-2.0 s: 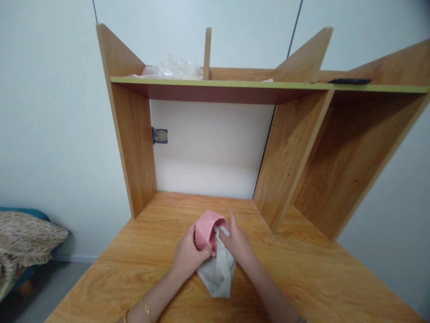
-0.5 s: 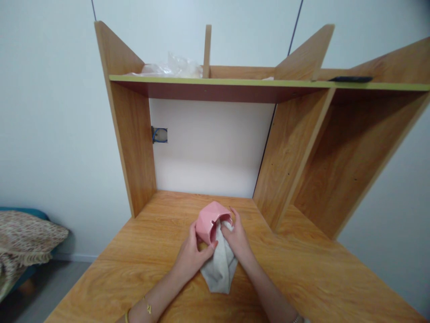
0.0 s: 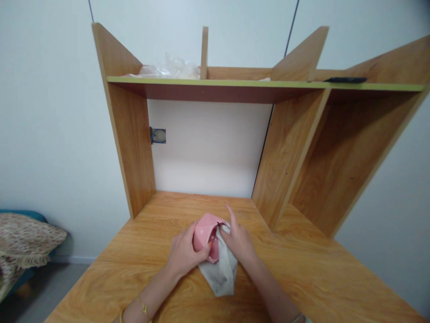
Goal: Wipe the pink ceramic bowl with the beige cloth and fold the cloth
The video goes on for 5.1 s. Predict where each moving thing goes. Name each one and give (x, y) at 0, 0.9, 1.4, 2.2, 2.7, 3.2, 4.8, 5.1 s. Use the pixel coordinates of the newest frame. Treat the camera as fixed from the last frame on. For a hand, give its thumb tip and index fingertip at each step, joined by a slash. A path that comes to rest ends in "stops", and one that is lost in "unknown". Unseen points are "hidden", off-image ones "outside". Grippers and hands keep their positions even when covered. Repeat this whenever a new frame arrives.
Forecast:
pink ceramic bowl: (208, 234) (211, 233) (204, 228) (193, 216) (205, 215) (217, 217) hidden (258, 228)
left hand: (207, 246)/(201, 222) (212, 246)/(203, 221) (202, 229)/(198, 223) (187, 218)/(186, 219) (198, 225)/(190, 213) (202, 226)/(198, 216) (198, 231)/(200, 228) (195, 232)/(198, 226)
right hand: (221, 227)/(227, 206) (225, 225)/(234, 209) (224, 222)/(230, 209) (213, 226)/(211, 219) (217, 218)/(217, 207) (231, 215)/(225, 211) unknown

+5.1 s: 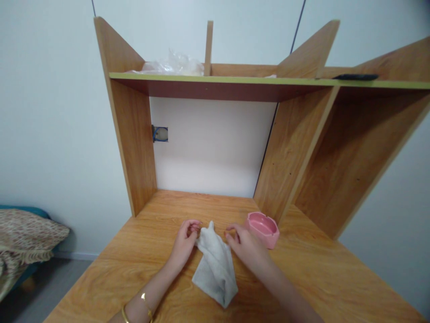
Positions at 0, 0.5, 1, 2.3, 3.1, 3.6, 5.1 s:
beige cloth: (215, 266) (212, 272) (228, 251) (212, 216) (211, 250) (215, 250) (204, 250)
left hand: (197, 231)/(200, 226) (191, 236)/(196, 234) (202, 253)/(198, 258) (188, 232)/(193, 222) (190, 236)/(197, 232) (204, 248)/(210, 241) (181, 243)/(180, 241)
right hand: (229, 234)/(227, 232) (212, 244)/(207, 242) (239, 224)/(239, 223) (226, 191)/(230, 190) (238, 247)/(240, 244) (247, 241)/(245, 251) (239, 227)/(234, 215)

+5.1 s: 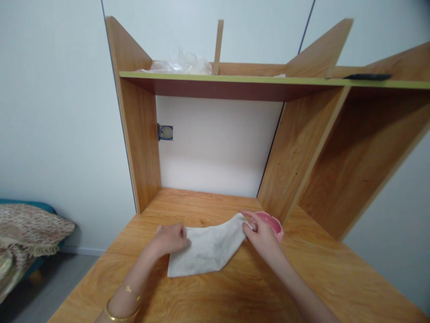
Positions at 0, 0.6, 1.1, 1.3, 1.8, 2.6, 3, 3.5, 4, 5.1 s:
beige cloth: (209, 248) (217, 247) (216, 245) (217, 242) (216, 242) (218, 239) (211, 242) (212, 240) (212, 244) (279, 259)
left hand: (187, 240)/(185, 239) (174, 273)/(179, 267) (176, 232)/(177, 232) (180, 227)/(178, 225) (202, 241)/(205, 236) (213, 271)/(216, 261) (221, 283)/(228, 267) (225, 277)/(230, 261) (199, 237)/(198, 236) (197, 235)/(198, 237)
right hand: (244, 225)/(239, 214) (264, 259)/(252, 249) (251, 238)/(260, 252) (254, 235)/(256, 240) (259, 235)/(264, 245) unknown

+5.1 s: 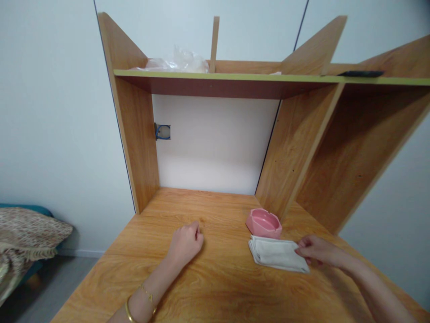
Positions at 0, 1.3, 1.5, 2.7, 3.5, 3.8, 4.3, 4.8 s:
left hand: (196, 234)/(197, 236) (198, 239)/(202, 240) (200, 244)/(209, 234) (210, 251)/(205, 229) unknown
right hand: (295, 255)/(305, 258) (270, 231)/(266, 226) (234, 246)/(227, 234) (221, 257)/(218, 238) stops

